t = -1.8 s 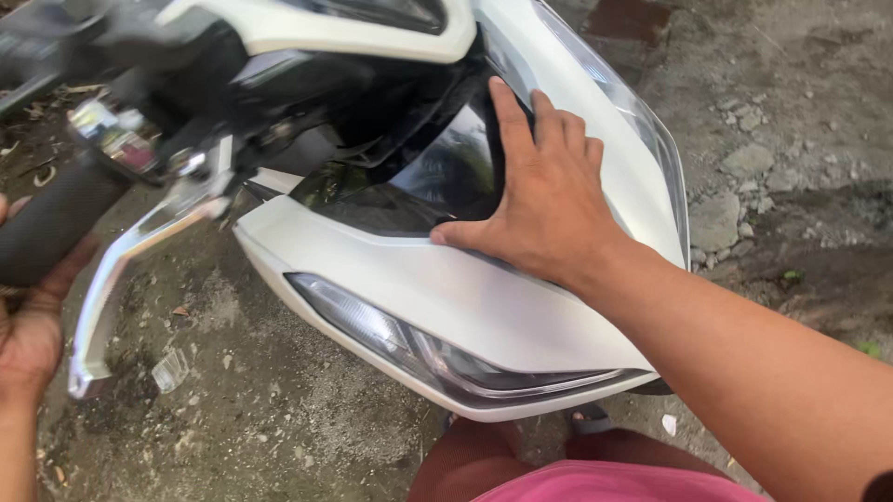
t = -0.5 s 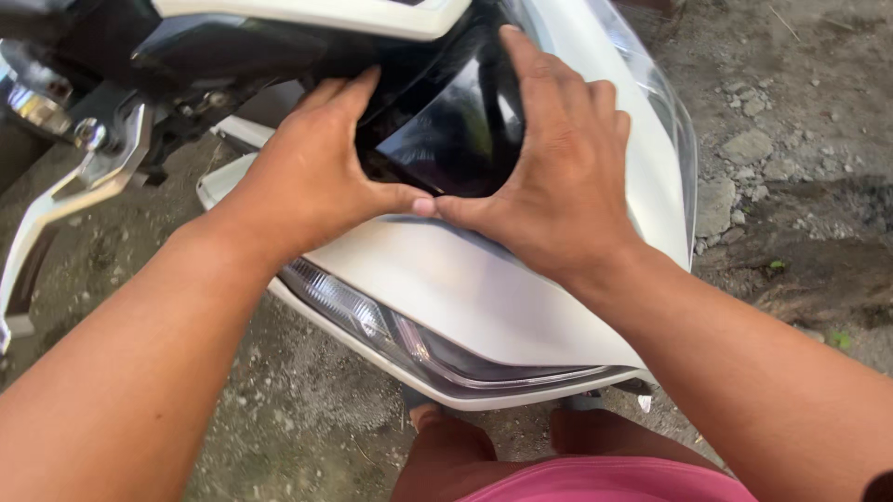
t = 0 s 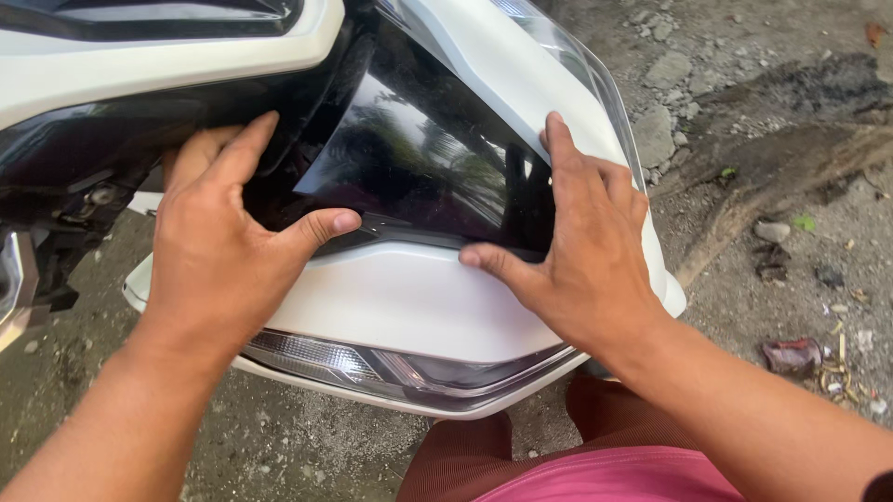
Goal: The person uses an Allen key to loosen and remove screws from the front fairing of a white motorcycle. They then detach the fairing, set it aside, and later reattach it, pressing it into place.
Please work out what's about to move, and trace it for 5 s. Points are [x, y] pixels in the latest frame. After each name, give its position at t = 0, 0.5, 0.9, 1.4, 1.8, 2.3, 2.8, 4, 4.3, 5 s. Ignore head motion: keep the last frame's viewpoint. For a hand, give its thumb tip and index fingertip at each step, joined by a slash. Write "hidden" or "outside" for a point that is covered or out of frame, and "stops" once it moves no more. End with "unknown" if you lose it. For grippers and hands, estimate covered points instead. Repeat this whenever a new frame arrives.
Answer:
glossy black fairing panel: [419, 153] [424, 168] [428, 168] [480, 170] [479, 162] [462, 137] [458, 146] [478, 149] [454, 151] [434, 160]
left hand: [353, 225]/[266, 117] [349, 196]/[281, 126] [385, 255]/[319, 143] [380, 273]/[343, 135] [392, 249]/[345, 132] [362, 238]/[314, 128] [353, 245]/[319, 136] [449, 115]/[356, 110] [450, 207]/[358, 100] [433, 235]/[348, 128]
right hand: [467, 268]/[563, 115] [462, 255]/[522, 119] [473, 259]/[530, 125] [668, 253]/[682, 231] [655, 215]/[662, 223] [625, 206]/[639, 199] [586, 234]/[618, 198] [535, 232]/[583, 134] [477, 237]/[531, 104] [481, 227]/[510, 99]

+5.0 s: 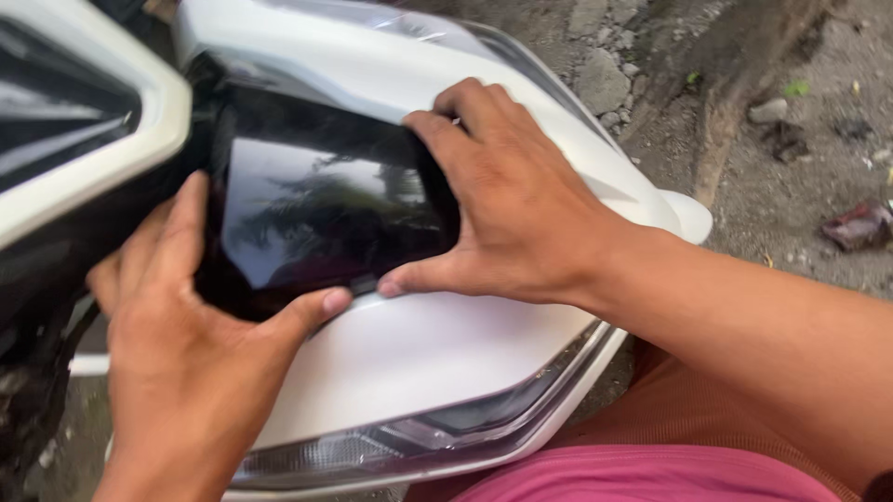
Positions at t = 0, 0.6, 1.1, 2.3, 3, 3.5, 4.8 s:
glossy black fairing panel: [342, 202] [343, 164] [376, 157] [447, 174] [417, 161] [456, 182] [783, 162]
left hand: [345, 304]/[192, 182] [323, 273]/[169, 150] [298, 284]/[220, 165] [280, 309]/[185, 144] [318, 259]/[198, 163] [373, 332]/[195, 164] [326, 278]/[350, 211]
right hand: [395, 296]/[418, 111] [367, 284]/[358, 42] [460, 257]/[479, 82] [576, 290]/[685, 173] [615, 246]/[660, 240] [596, 287]/[673, 246] [881, 213]/[845, 194]

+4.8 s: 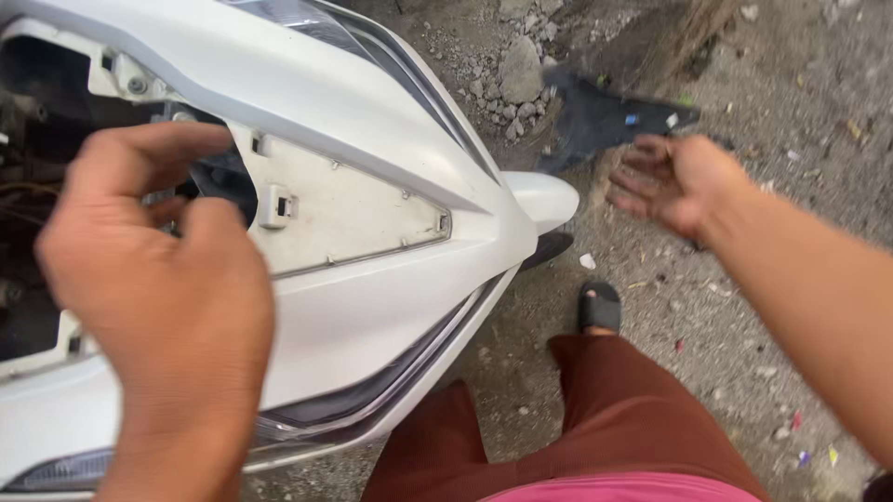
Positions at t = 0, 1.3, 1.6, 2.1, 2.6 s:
glossy black fairing panel: [603, 119] [468, 150] [435, 232] [427, 152] outside
left hand: [204, 213]/[219, 146] [526, 131]/[522, 132] [506, 228]/[472, 264] [499, 168]/[451, 189] [553, 30]/outside
right hand: [664, 148]/[647, 141] [639, 19]/[610, 33] [625, 17]/[604, 41] outside/[567, 16] outside

